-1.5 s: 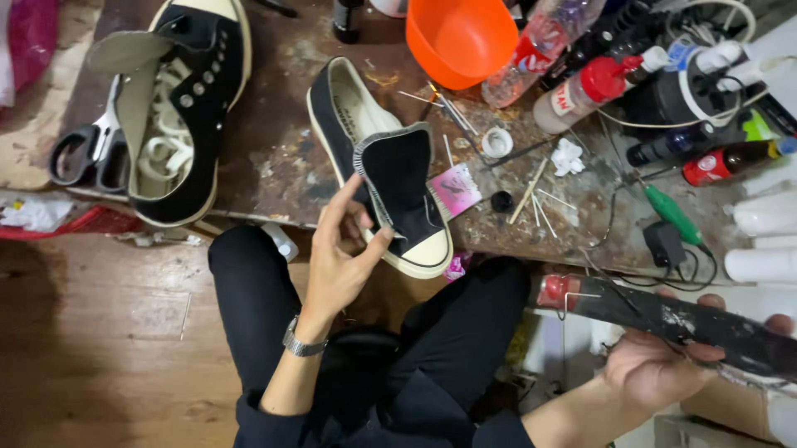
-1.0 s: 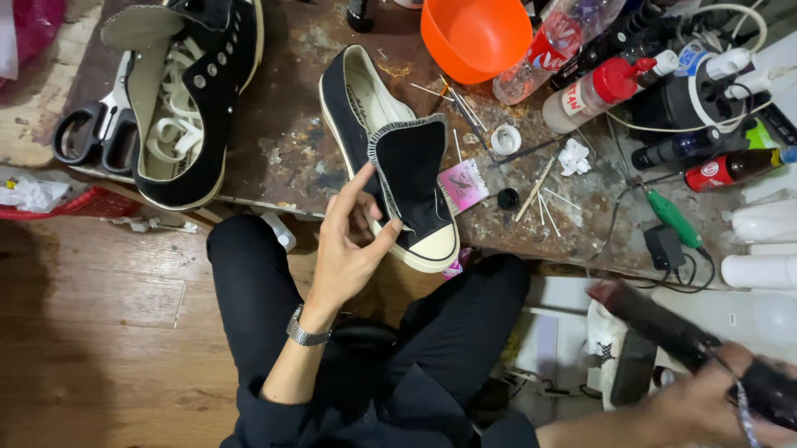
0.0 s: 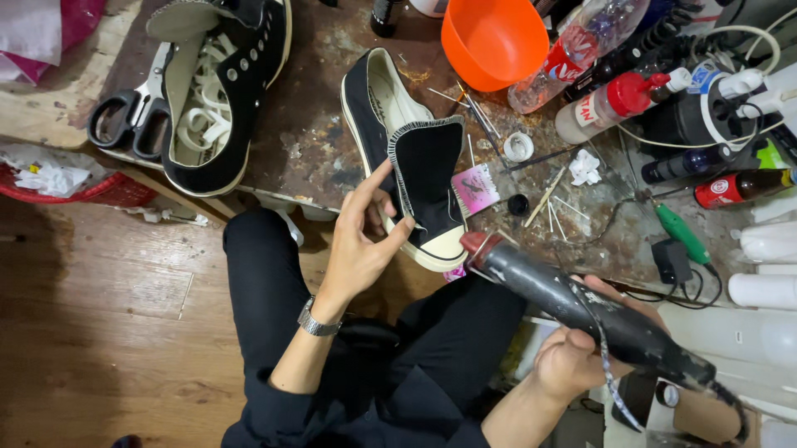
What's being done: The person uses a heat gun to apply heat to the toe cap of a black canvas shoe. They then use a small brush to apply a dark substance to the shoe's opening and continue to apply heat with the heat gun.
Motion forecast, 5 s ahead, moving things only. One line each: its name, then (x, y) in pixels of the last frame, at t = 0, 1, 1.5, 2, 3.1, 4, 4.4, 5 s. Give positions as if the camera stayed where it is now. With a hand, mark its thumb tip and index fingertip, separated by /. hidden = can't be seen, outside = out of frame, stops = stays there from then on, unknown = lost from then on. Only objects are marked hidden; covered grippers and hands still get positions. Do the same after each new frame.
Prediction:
black heat gun with red nozzle: (585, 311) (569, 297) (576, 308) (583, 310) (595, 316) stops
right hand: (582, 330)/(630, 303) (560, 311)/(613, 298) (571, 327)/(622, 299) (573, 340)/(635, 311) (587, 351)/(650, 314) (587, 355)/(648, 320) (582, 347)/(645, 312) (574, 348)/(642, 311)

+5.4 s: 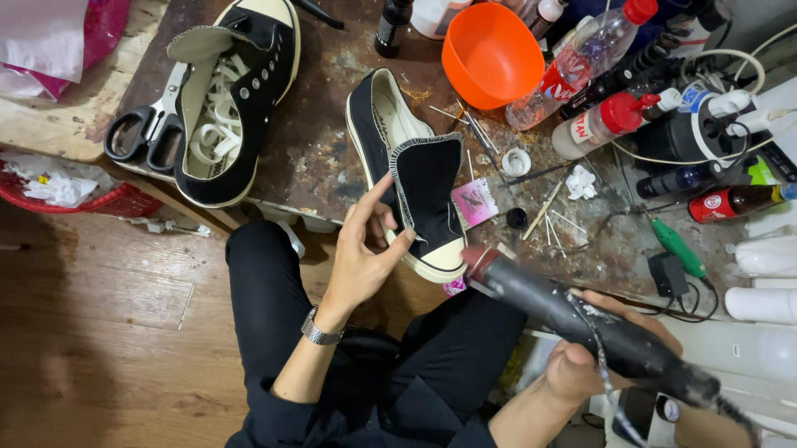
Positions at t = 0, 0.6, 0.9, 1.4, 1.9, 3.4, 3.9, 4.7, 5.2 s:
black canvas shoe without laces: (408, 178) (409, 178) (409, 178) (409, 179) (410, 178) (428, 180) (420, 181) stops
black heat gun with red nozzle: (588, 324) (592, 330) (597, 325) (603, 325) (606, 326) (612, 323) (605, 321) (599, 314) (600, 313)
right hand: (576, 360)/(637, 322) (581, 362)/(643, 324) (588, 364)/(647, 325) (591, 360)/(654, 324) (596, 363)/(653, 322) (589, 348)/(656, 316) (587, 352)/(653, 304) (587, 344)/(645, 302) (582, 341)/(642, 306)

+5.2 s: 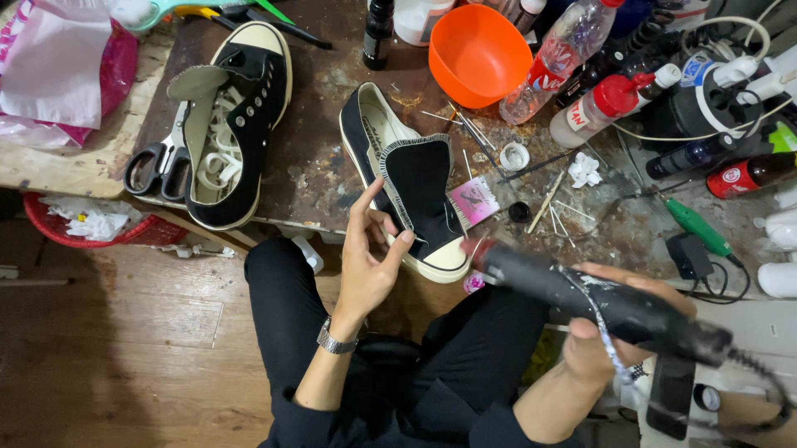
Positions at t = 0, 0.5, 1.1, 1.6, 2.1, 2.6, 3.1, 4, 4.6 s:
black heat gun with red nozzle: (595, 299) (596, 296) (600, 296) (599, 299) (589, 289) (580, 288) (578, 288) (588, 293) (606, 277)
left hand: (409, 231)/(380, 181) (401, 228)/(377, 180) (391, 225)/(376, 180) (393, 227)/(377, 179) (393, 228)/(377, 180) (393, 227)/(377, 179) (394, 228)/(376, 181) (409, 228)/(372, 181) (405, 229)/(352, 177)
right hand: (577, 328)/(639, 288) (579, 327)/(646, 289) (581, 326)/(645, 286) (583, 336)/(641, 286) (576, 327)/(636, 280) (564, 319)/(623, 276) (558, 319)/(624, 278) (564, 323)/(634, 283) (587, 297)/(653, 260)

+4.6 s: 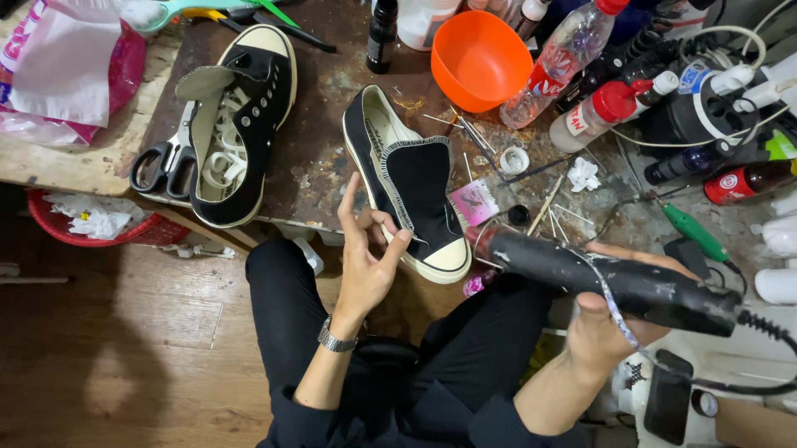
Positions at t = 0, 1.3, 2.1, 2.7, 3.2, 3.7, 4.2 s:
black heat gun with red nozzle: (603, 277) (590, 282) (604, 256) (605, 249) (607, 259) (598, 263) (675, 243)
left hand: (406, 229)/(355, 177) (407, 230)/(360, 177) (385, 224)/(359, 178) (377, 225)/(359, 179) (379, 226)/(361, 181) (382, 226)/(369, 186) (378, 227)/(367, 190)
right hand: (584, 297)/(649, 262) (563, 310)/(630, 267) (602, 284)/(652, 238) (593, 280)/(652, 227) (598, 284)/(693, 237) (587, 295)/(635, 235) (720, 244)/(786, 232)

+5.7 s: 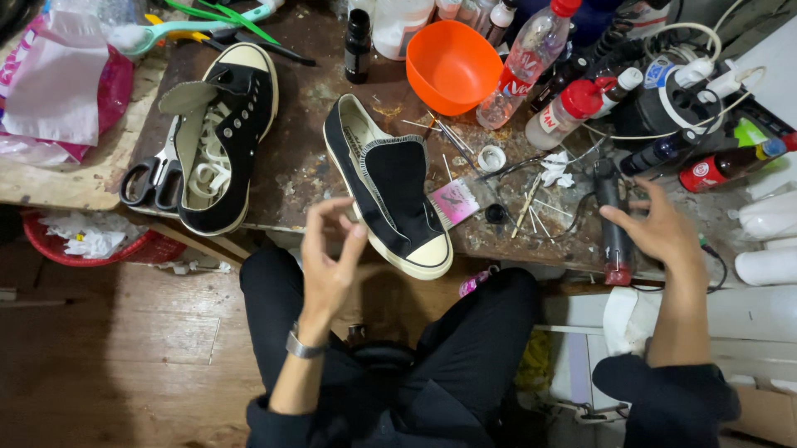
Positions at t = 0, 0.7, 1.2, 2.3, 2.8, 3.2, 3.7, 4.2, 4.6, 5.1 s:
black canvas shoe without laces: (389, 187) (398, 189) (398, 190) (429, 334) (365, 379) (359, 384) (345, 373) (354, 375) (358, 368) (354, 354)
left hand: (362, 228)/(354, 204) (390, 145)/(376, 140) (385, 133)/(365, 150) (445, 278)/(431, 265) (362, 358)/(341, 331) (341, 356)/(328, 336) (327, 335)/(321, 310) (335, 336)/(323, 316) (338, 327)/(318, 326) (329, 353)/(329, 351)
right hand: (602, 207)/(637, 181) (417, 284)/(467, 227) (392, 271)/(451, 226) (522, 341)/(490, 269) (401, 328)/(372, 291) (389, 323)/(375, 298) outside/(365, 414) (383, 424)/(377, 425) (357, 422)/(360, 431) (382, 384)/(385, 402)

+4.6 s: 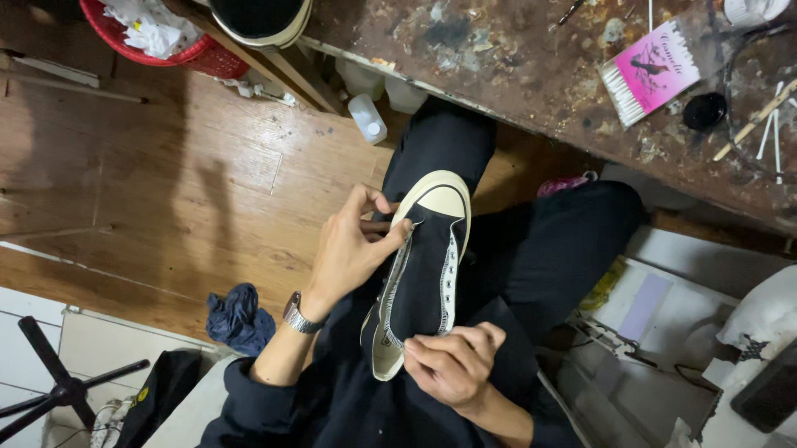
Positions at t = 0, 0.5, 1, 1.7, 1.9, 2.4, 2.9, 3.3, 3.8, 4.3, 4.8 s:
black canvas shoe without laces: (421, 274) (421, 255) (415, 251) (420, 250) (415, 251) (408, 249) (431, 256) (432, 263) (423, 252) (429, 246) (429, 241)
left hand: (408, 223)/(384, 214) (391, 254)/(392, 253) (390, 259)/(393, 268) (399, 260)/(399, 264) (399, 266)/(390, 271) (379, 256)/(377, 261) (411, 272)/(411, 275) (411, 270)/(408, 270) (387, 265)/(389, 263) (390, 259)/(383, 259) (386, 254)/(389, 260)
right hand: (408, 337)/(410, 348) (451, 313)/(449, 335) (416, 324)/(417, 336) (401, 316)/(407, 332) (398, 318)/(407, 333) (386, 312)/(399, 330) (570, 240)/(577, 242) (721, 89)/(723, 95) outside outside outside

